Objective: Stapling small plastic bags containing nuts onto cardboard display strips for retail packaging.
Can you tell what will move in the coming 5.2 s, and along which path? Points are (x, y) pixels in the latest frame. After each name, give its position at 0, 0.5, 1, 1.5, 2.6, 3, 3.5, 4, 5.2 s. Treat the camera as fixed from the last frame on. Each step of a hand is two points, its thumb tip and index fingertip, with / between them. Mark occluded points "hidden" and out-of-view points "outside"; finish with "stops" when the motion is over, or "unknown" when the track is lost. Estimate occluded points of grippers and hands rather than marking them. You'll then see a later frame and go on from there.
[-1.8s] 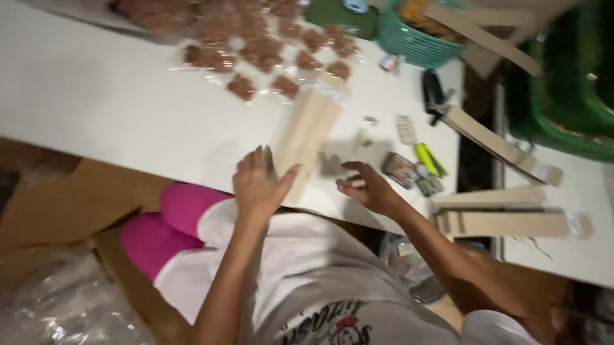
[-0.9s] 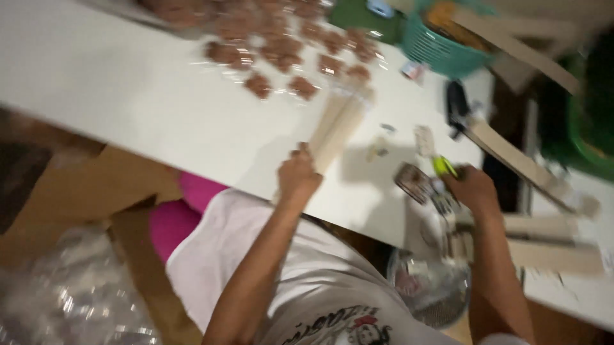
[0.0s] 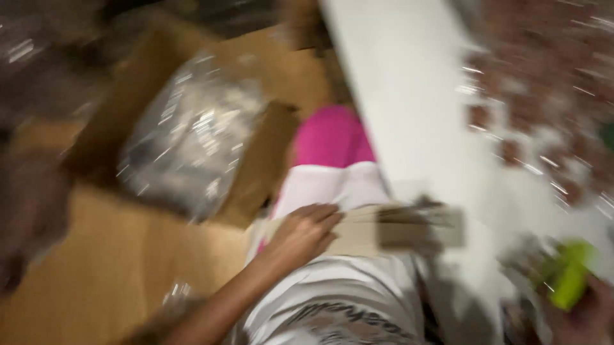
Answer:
lime green stapler: (570, 274) (548, 197) (481, 178) (502, 160) (539, 154) (525, 152) (511, 187) (496, 151) (494, 140)
labelled cardboard strip: hidden (405, 150) (418, 69) (495, 62) (585, 88) (567, 77) (466, 71) (488, 63) (532, 80)
small bag of nuts: (566, 187) (566, 187) (516, 154) (496, 169) (587, 178) (571, 172) (464, 153) hidden hidden
small bag of nuts: (561, 166) (561, 166) (561, 166) (561, 166) (561, 166) (561, 166) (523, 171) (453, 162) (470, 169)
left hand: (335, 235)/(343, 216) (334, 170)/(335, 155) (398, 138)/(397, 133) (459, 133)/(456, 131) (503, 165)/(499, 168) (491, 165)/(491, 170) (432, 140)/(427, 136) (440, 139)/(446, 142) (462, 153)/(464, 158)
right hand: (538, 290)/(566, 267) (520, 195)/(532, 198) (479, 184)/(494, 172) (470, 157)/(477, 153) (587, 124)/(552, 128) (550, 119)/(528, 130) (502, 194)/(522, 184) (470, 152)/(477, 142) (521, 106)/(499, 118)

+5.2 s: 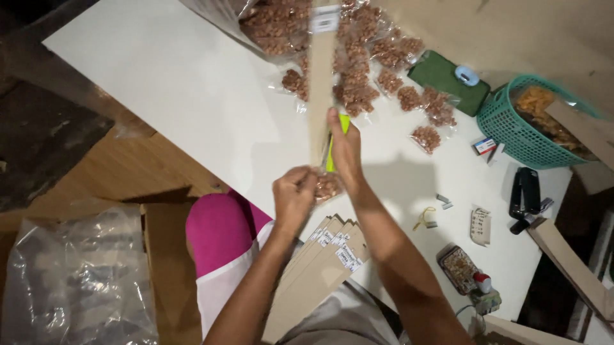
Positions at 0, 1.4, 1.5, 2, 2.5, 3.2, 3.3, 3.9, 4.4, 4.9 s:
lime green stapler: (335, 142) (344, 138) (336, 140) (329, 138) (355, 114) (326, 141) (327, 141) (327, 135) (338, 111) (367, 117)
labelled cardboard strip: (321, 86) (290, 99) (303, 100) (299, 104) (275, 121) (283, 112) (285, 110) (314, 106) (296, 117) (286, 124)
small bag of nuts: hidden (318, 186) (322, 188) (318, 188) (305, 183) hidden hidden hidden hidden hidden
small bag of nuts: hidden (317, 124) (317, 124) (317, 124) (317, 124) (302, 180) (301, 177) (313, 181) (314, 175) (305, 171)
small bag of nuts: hidden hidden hidden hidden (346, 95) (346, 95) (346, 95) (346, 95) (346, 95) (337, 144)
left hand: (315, 173)/(321, 174) (306, 171)/(308, 170) (310, 173)/(311, 170) (303, 176)/(307, 170) (285, 165)/(286, 163) (285, 168)/(289, 160) (282, 163)/(293, 157) (310, 161)/(313, 161) (297, 162)/(300, 163) (290, 157)/(293, 151)
right hand: (331, 108)/(326, 122) (342, 107)/(331, 126) (336, 107)/(345, 127) (321, 113)/(324, 125) (348, 121)/(351, 125) (309, 153)/(310, 146) (307, 150)/(310, 144) (325, 97)/(323, 112) (316, 109)/(327, 112) (349, 126)/(348, 118)

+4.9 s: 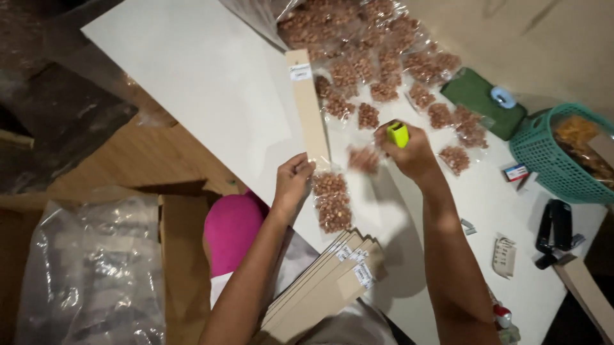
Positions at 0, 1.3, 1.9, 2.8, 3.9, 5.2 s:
lime green stapler: (398, 134) (350, 135) (391, 127) (359, 131) (359, 132) (354, 111)
labelled cardboard strip: (312, 132) (338, 127) (310, 141) (343, 132) (313, 139) (335, 134)
small bag of nuts: (364, 159) (337, 183) (326, 177) hidden hidden hidden
small bag of nuts: (368, 116) (368, 116) (364, 143) (342, 174) hidden hidden
small bag of nuts: (339, 107) (339, 107) (339, 107) (339, 107) (332, 167) (341, 158)
left hand: (313, 166)/(316, 160) (326, 163)/(333, 165) (307, 163)/(310, 158) (332, 162)/(336, 161) (303, 148)/(308, 141) (327, 134)/(330, 140)
right hand: (378, 142)/(378, 133) (351, 102)/(358, 109) (372, 136)/(371, 129) (367, 91)/(355, 105) (340, 144)/(337, 128) (351, 73)/(346, 90)

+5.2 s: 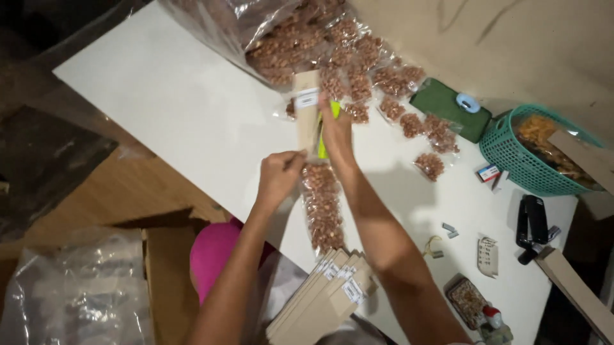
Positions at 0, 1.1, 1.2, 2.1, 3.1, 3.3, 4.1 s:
lime green stapler: (327, 129) (344, 149) (358, 133) (293, 106) (312, 140) (320, 118) (350, 104)
labelled cardboard strip: (311, 153) (309, 161) (314, 160) (293, 180) (295, 172) stops
small bag of nuts: (357, 113) (311, 165) (314, 167) (288, 171) hidden hidden hidden
small bag of nuts: hidden (320, 100) (320, 100) (318, 96) (290, 161) (294, 162) (289, 160)
left hand: (302, 154)/(306, 159) (296, 146)/(303, 150) (306, 149)/(312, 152) (269, 160)/(277, 163) (274, 143)/(280, 150) (278, 146)/(284, 150) (271, 143)/(277, 147)
right hand: (319, 94)/(318, 110) (326, 153)/(332, 156) (358, 105)/(347, 118) (294, 115)/(297, 104) (290, 148)/(296, 141) (312, 94)/(306, 104) (332, 109)/(343, 112)

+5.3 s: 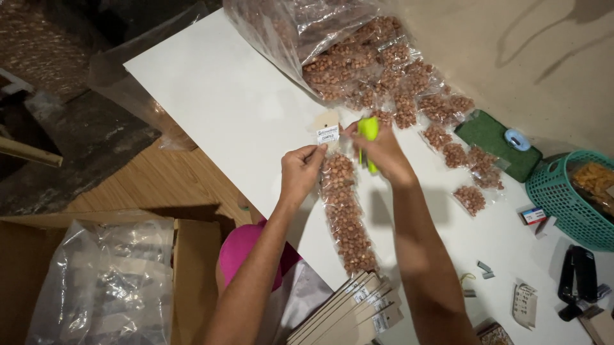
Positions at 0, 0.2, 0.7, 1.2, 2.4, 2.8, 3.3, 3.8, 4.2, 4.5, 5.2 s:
lime green stapler: (367, 139) (382, 124) (380, 127) (455, 211) (503, 175) (409, 189) (396, 197) (378, 206) (365, 222) (367, 221) (399, 210)
labelled cardboard strip: (342, 192) (345, 193) (353, 201) (91, 258) outside stops
labelled cardboard strip: hidden hidden hidden hidden hidden hidden (196, 215) (267, 151) (283, 138) (307, 137) (379, 145)
small bag of nuts: (360, 264) (359, 264) (359, 264) hidden hidden hidden hidden outside stops
small bag of nuts: (337, 168) (346, 173) (345, 191) hidden hidden hidden hidden hidden hidden hidden hidden
small bag of nuts: (469, 199) (469, 199) (469, 199) (469, 199) (469, 199) (413, 223) (400, 234) (369, 238) (338, 241) (339, 250) (357, 249)
small bag of nuts: hidden hidden hidden hidden hidden (419, 209) (371, 254) stops
left hand: (322, 153)/(326, 155) (336, 155)/(341, 158) (346, 164)/(349, 160) (26, 330)/(42, 330) outside outside (233, 294)/(222, 259) (289, 220)/(283, 211) (298, 205)/(293, 198) (321, 210)/(317, 200) (350, 230)/(352, 226)
right hand: (348, 141)/(348, 133) (392, 93)/(379, 106) (385, 107)/(397, 100) (458, 196)/(452, 200) (487, 181)/(499, 168) (417, 201)/(404, 168) (381, 202)/(391, 202) (370, 218)/(381, 208) (347, 235)/(345, 222) (338, 227)/(342, 214) (408, 180)/(390, 194)

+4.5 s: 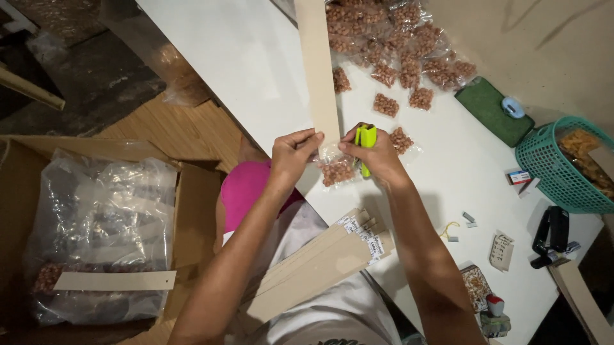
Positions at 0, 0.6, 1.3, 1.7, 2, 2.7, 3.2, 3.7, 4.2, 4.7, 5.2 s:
lime green stapler: (366, 146) (395, 135) (403, 135) (417, 149) (386, 138) (398, 133) (379, 133) (390, 147) (365, 151) (375, 125) (400, 104)
labelled cardboard strip: (317, 62) (383, 73) (364, 80) (317, 85) (336, 73) (374, 75) (370, 83) (299, 85) (317, 78) (372, 83) (314, 102)
small bag of nuts: (337, 171) (354, 171) (348, 175) (337, 172) hidden hidden hidden hidden hidden hidden hidden
small bag of nuts: (370, 140) (370, 140) (370, 140) (370, 140) hidden hidden hidden (364, 154) (339, 164) (360, 164) (342, 164)
small bag of nuts: (400, 141) hidden hidden (390, 144) (351, 169) (360, 175) (358, 177) (326, 174) hidden hidden hidden
left hand: (324, 135)/(320, 130) (349, 156)/(350, 153) (339, 163)/(341, 162) (326, 155)/(327, 152) (333, 155)/(338, 150) (354, 159)/(359, 158) (351, 164)/(354, 161) (310, 152)/(312, 146) (324, 152)/(327, 151) (350, 155)/(352, 155) (319, 150)/(320, 151)
right hand: (338, 150)/(343, 140) (407, 105)/(389, 121) (388, 123)/(397, 130) (399, 156)/(402, 150) (366, 153)/(367, 135) (406, 107)/(390, 118) (379, 104)/(373, 119) (368, 164)/(372, 154) (347, 159)/(354, 145) (383, 86)/(373, 100) (387, 101)/(401, 110)

